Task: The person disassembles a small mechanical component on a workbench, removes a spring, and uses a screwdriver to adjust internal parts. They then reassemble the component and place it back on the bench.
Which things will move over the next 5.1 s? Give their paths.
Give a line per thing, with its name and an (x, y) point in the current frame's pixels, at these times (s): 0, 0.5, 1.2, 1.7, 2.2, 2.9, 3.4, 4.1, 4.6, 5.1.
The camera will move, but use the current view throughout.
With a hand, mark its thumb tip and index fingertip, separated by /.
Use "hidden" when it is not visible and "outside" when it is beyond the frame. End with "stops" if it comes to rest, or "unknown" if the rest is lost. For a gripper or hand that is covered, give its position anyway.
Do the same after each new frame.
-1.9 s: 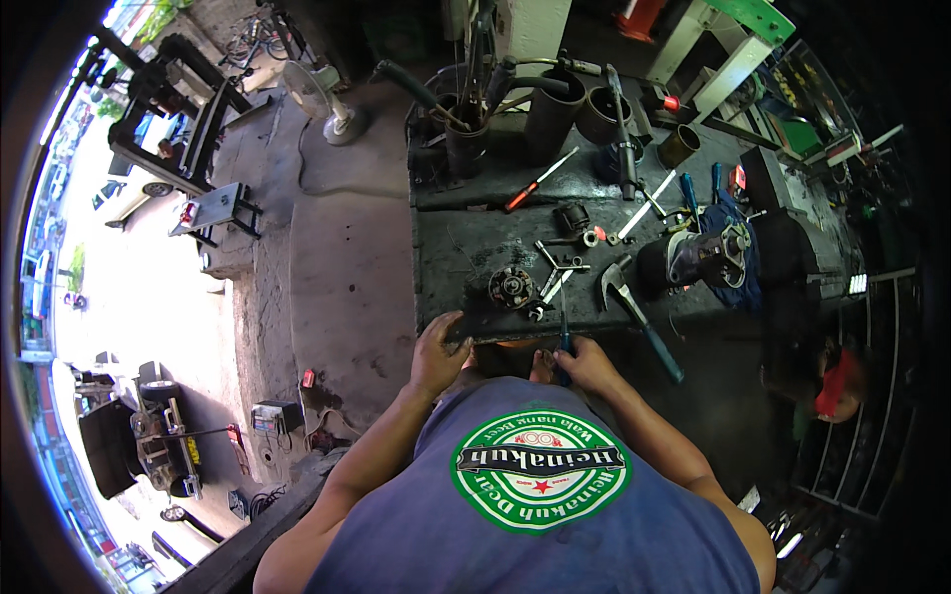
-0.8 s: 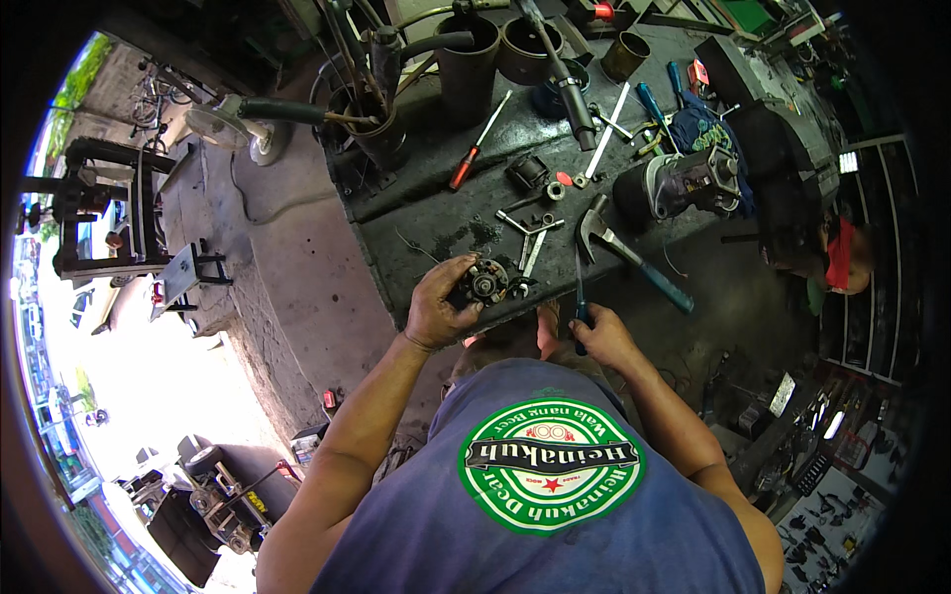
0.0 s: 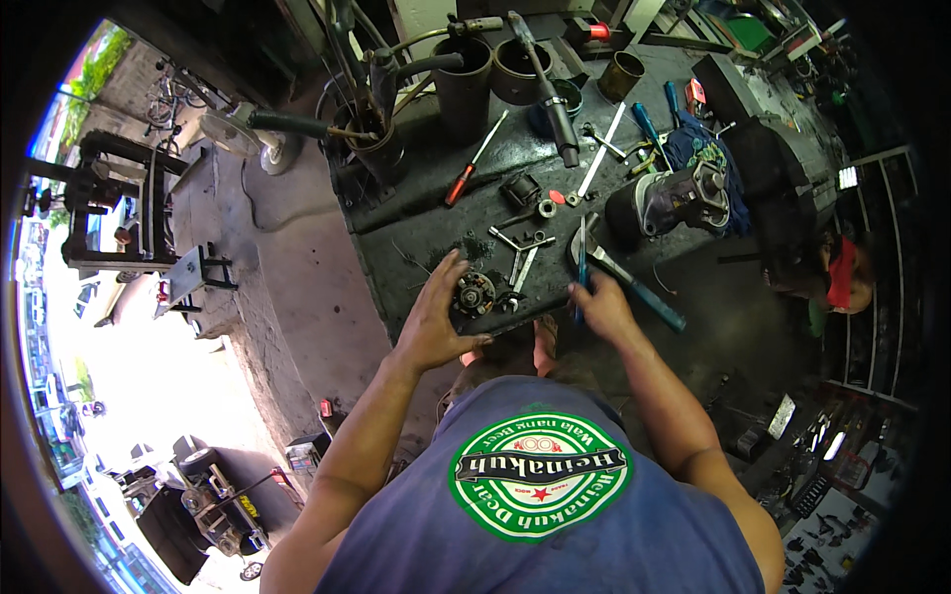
small blue-handled screwdriver: (582, 267) (579, 196) (585, 210) stops
cylindrical starter motor body: (473, 294) (465, 297) (466, 292) (468, 290) (468, 293) (478, 291) (469, 290) (473, 288) (467, 291) (428, 298)
left hand: (478, 325)/(465, 272) (475, 323)/(471, 275) (487, 318)/(455, 260) (477, 316)/(462, 267) (477, 316)/(449, 281) (490, 313)/(468, 271) (490, 314)/(441, 257) (489, 308)/(445, 256) (485, 316)/(444, 261) (459, 309)/(425, 281)
right hand: (569, 286)/(578, 288) (575, 215)/(592, 209) (563, 332)/(572, 297) (569, 317)/(582, 288) (559, 109)/(557, 90) (591, 115)/(613, 76) (511, 320)/(492, 289) (505, 315)/(480, 280) (540, 347)/(517, 297) (709, 210)/(722, 190)

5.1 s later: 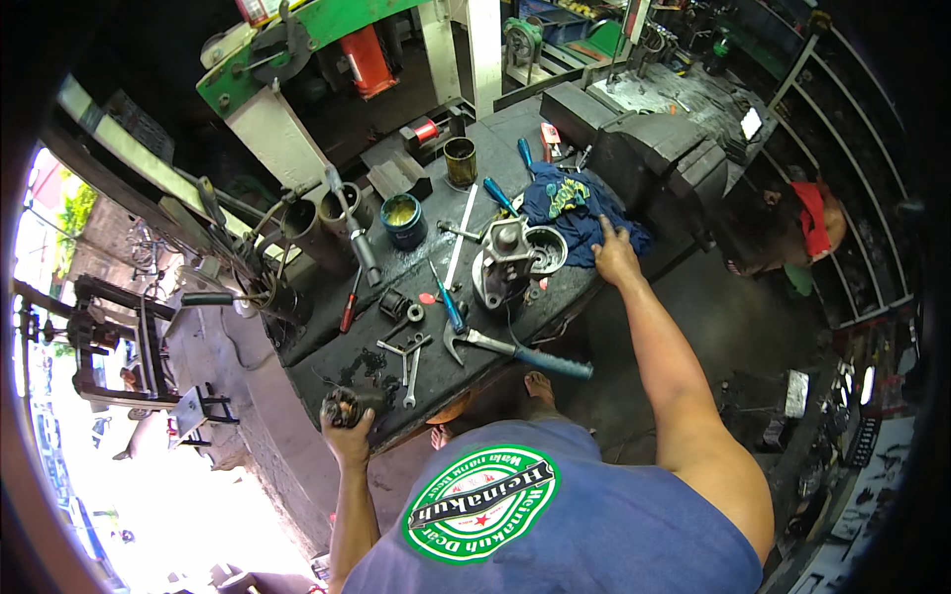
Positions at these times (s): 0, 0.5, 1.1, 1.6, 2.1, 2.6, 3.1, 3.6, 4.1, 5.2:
cylindrical starter motor body: (345, 408) (445, 398) (622, 272) (649, 285) (624, 259) (600, 247) (572, 246) (553, 252) stops
left hand: (372, 413)/(341, 395) (455, 424)/(411, 377) (629, 268)/(624, 251) (521, 290)/(506, 220) (520, 290)/(483, 246) (518, 283)/(496, 232) (527, 296)/(519, 237) (518, 301)/(514, 247) (523, 301)/(513, 250) (531, 294)/(515, 255)
right hand: (597, 245)/(605, 218) (594, 267)/(600, 229) (670, 307)/(649, 236) (692, 277)/(669, 255) (645, 248)/(643, 222) (614, 231)/(624, 209) (554, 277)/(574, 193) (546, 285)/(537, 209) (549, 282)/(533, 215) (554, 271)/(536, 215)

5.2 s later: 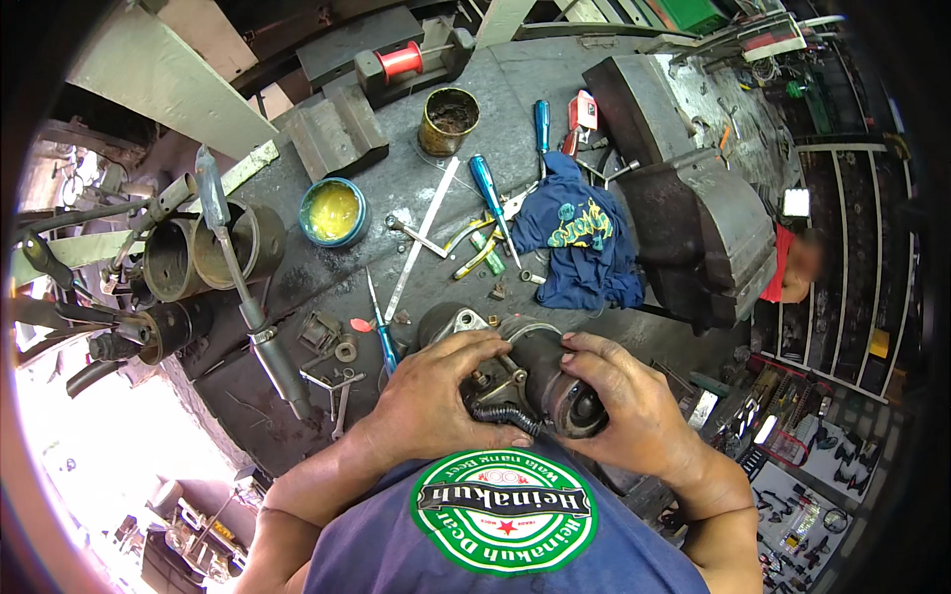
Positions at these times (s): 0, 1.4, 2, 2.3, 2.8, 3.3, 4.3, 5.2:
cylindrical starter motor body: (557, 383) (510, 315) (494, 281) (476, 293) (492, 306) (531, 335) (558, 383) (575, 383)
cast metal starter gear housing: (490, 371) (487, 351) (457, 334) (471, 310) (470, 303) (498, 388) (486, 366) (482, 376)
left hand: (518, 443)/(502, 345) (521, 396)/(485, 285) (506, 393)/(456, 262) (541, 394)/(561, 276) (521, 368)/(550, 274) (514, 416)/(460, 262) (479, 466)/(502, 336) (521, 447)/(523, 319)
right hand: (556, 430)/(565, 359) (497, 351)/(512, 254) (505, 354)/(519, 276) (468, 342)/(500, 269) (471, 338)/(501, 261) (555, 380)/(609, 284) (541, 457)/(582, 363) (567, 439)/(655, 298)

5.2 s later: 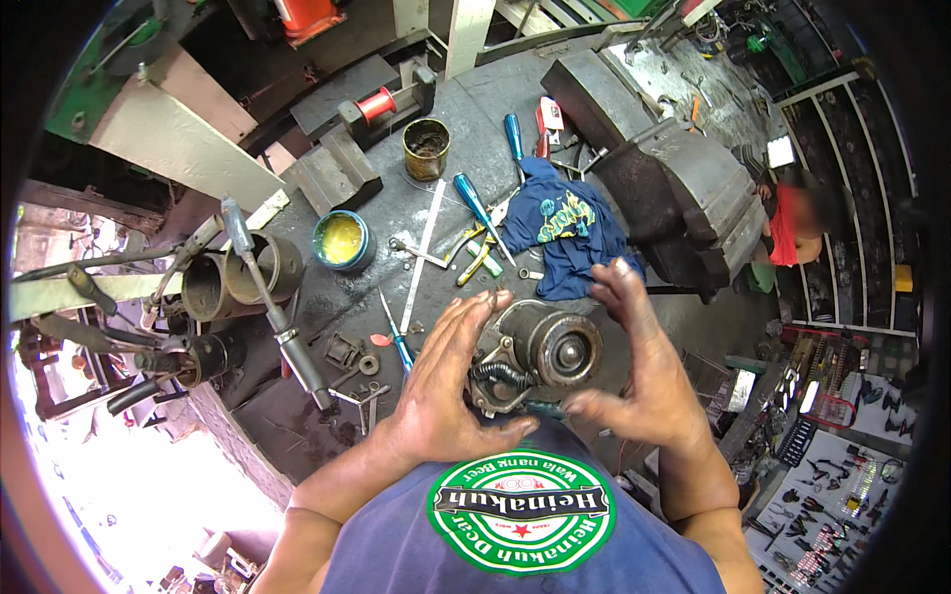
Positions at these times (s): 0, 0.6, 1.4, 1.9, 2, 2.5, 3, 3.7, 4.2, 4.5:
cylindrical starter motor body: (559, 346) (559, 346) (529, 329) (534, 324) (537, 327) (549, 336) (543, 336) (551, 342) stops
claw hammer with blue grip: (538, 408) (538, 408) (472, 412) (641, 411) (693, 417) (671, 325) (670, 381) (640, 312) (637, 371) (668, 376)
left hand: (526, 422)/(496, 291) (463, 429)/(397, 374) (524, 350)/(498, 272) (532, 350)/(505, 275) (538, 351)/(510, 275) (553, 356)/(529, 277) (553, 358)/(523, 279) (555, 360)/(528, 291) (550, 362)/(527, 286) (550, 362)/(521, 280)
right hand: (563, 404)/(617, 255) (623, 332)/(611, 298) (509, 418)/(502, 400) (608, 420)/(611, 399) (643, 414)/(657, 400) (620, 318)/(628, 282) (638, 379)/(647, 343) (606, 324)/(612, 286) (619, 381)/(632, 351) (640, 394)/(646, 353)

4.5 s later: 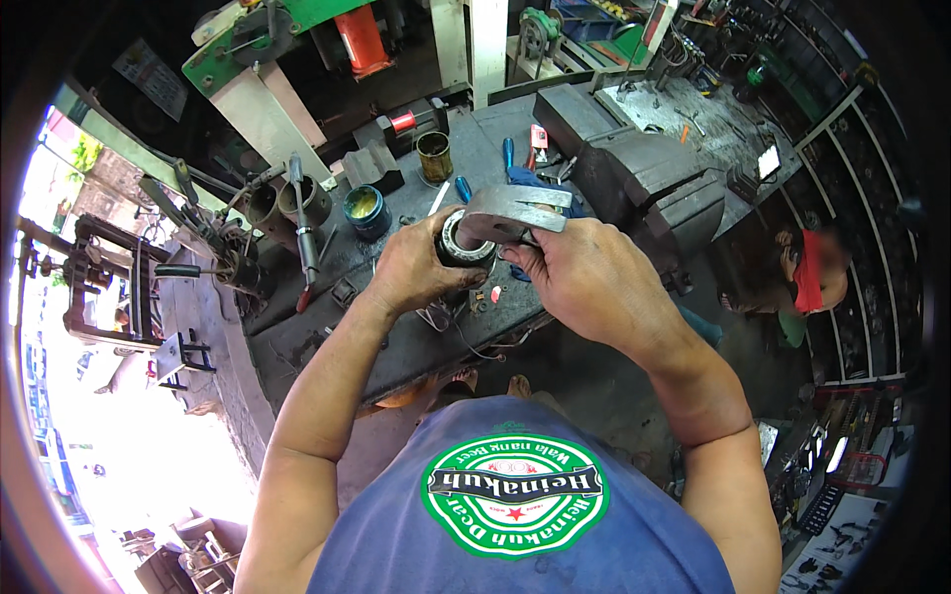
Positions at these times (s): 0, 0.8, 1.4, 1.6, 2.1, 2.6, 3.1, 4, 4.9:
cylindrical starter motor body: (465, 241) (468, 241) (469, 241) (467, 241) (470, 241) (470, 241) (481, 295) (367, 423) (309, 383)
cast metal starter gear housing: (443, 307) (443, 307) (443, 307) (443, 307) (443, 307) (444, 290) (441, 303) (321, 400) (271, 402)
claw hammer with blue grip: (528, 226) (518, 174) (501, 158) (510, 193) (573, 305) (557, 291) (541, 278) stops
left hand: (480, 276)/(464, 214) (479, 278)/(463, 213) (481, 279)/(463, 221) (479, 277)/(464, 212) (435, 283)/(394, 214) (403, 277)/(465, 312) (433, 291)/(478, 309) (338, 437)/(351, 383) (295, 420)/(278, 385)
right hand: (516, 254)/(533, 237) (506, 209)/(527, 207) (491, 201)/(513, 191) (502, 210)/(525, 208) (542, 289)/(532, 267) (515, 223)/(501, 268) (491, 273)/(487, 306) (388, 449)/(384, 392) (322, 404)/(298, 362)

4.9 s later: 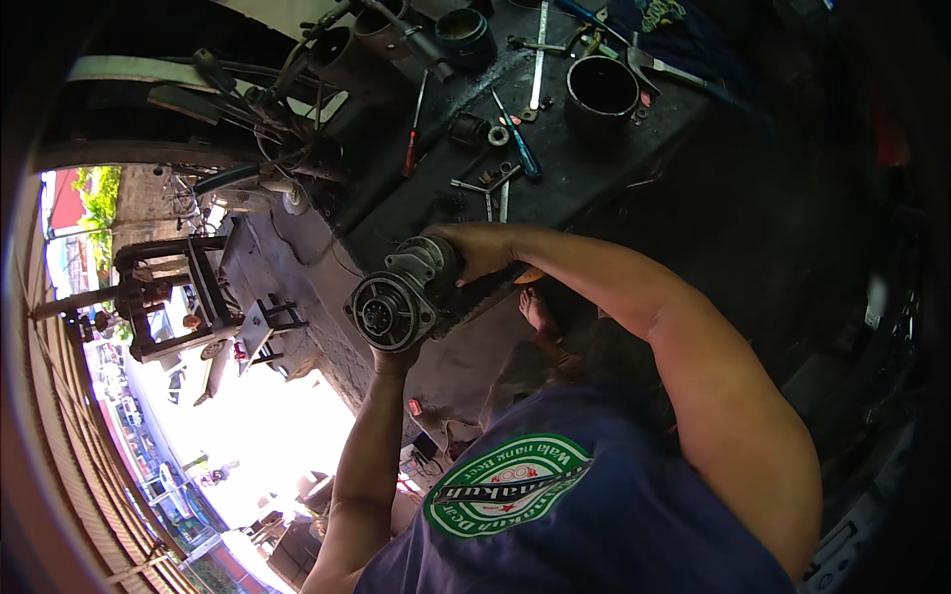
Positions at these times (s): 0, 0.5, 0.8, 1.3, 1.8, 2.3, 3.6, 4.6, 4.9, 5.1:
cast metal starter gear housing: (394, 304) (374, 299) (382, 290) (386, 308) (395, 297) (395, 286) stops
claw hammer with blue grip: (684, 74) (684, 74) (684, 74) (663, 69) (697, 35) (438, 251) (379, 204) (369, 199) (394, 244) (405, 251)
left hand: (427, 323)/(396, 285) (395, 314)/(379, 280) (409, 309)/(395, 278) (412, 332)/(399, 301) (413, 305)/(409, 279) (441, 291)/(434, 254) (407, 282)/(417, 248) (410, 278)/(421, 247) (411, 283)/(423, 249) (424, 285)/(429, 252)
right hand: (462, 287)/(419, 242) (453, 286)/(409, 242) (486, 251)/(463, 218) (666, 78)/(667, 55) (691, 57)/(694, 48) (467, 266)/(466, 243) (409, 269)/(419, 243) (391, 261)/(407, 229) (409, 268)/(425, 239) (419, 266)/(438, 238)

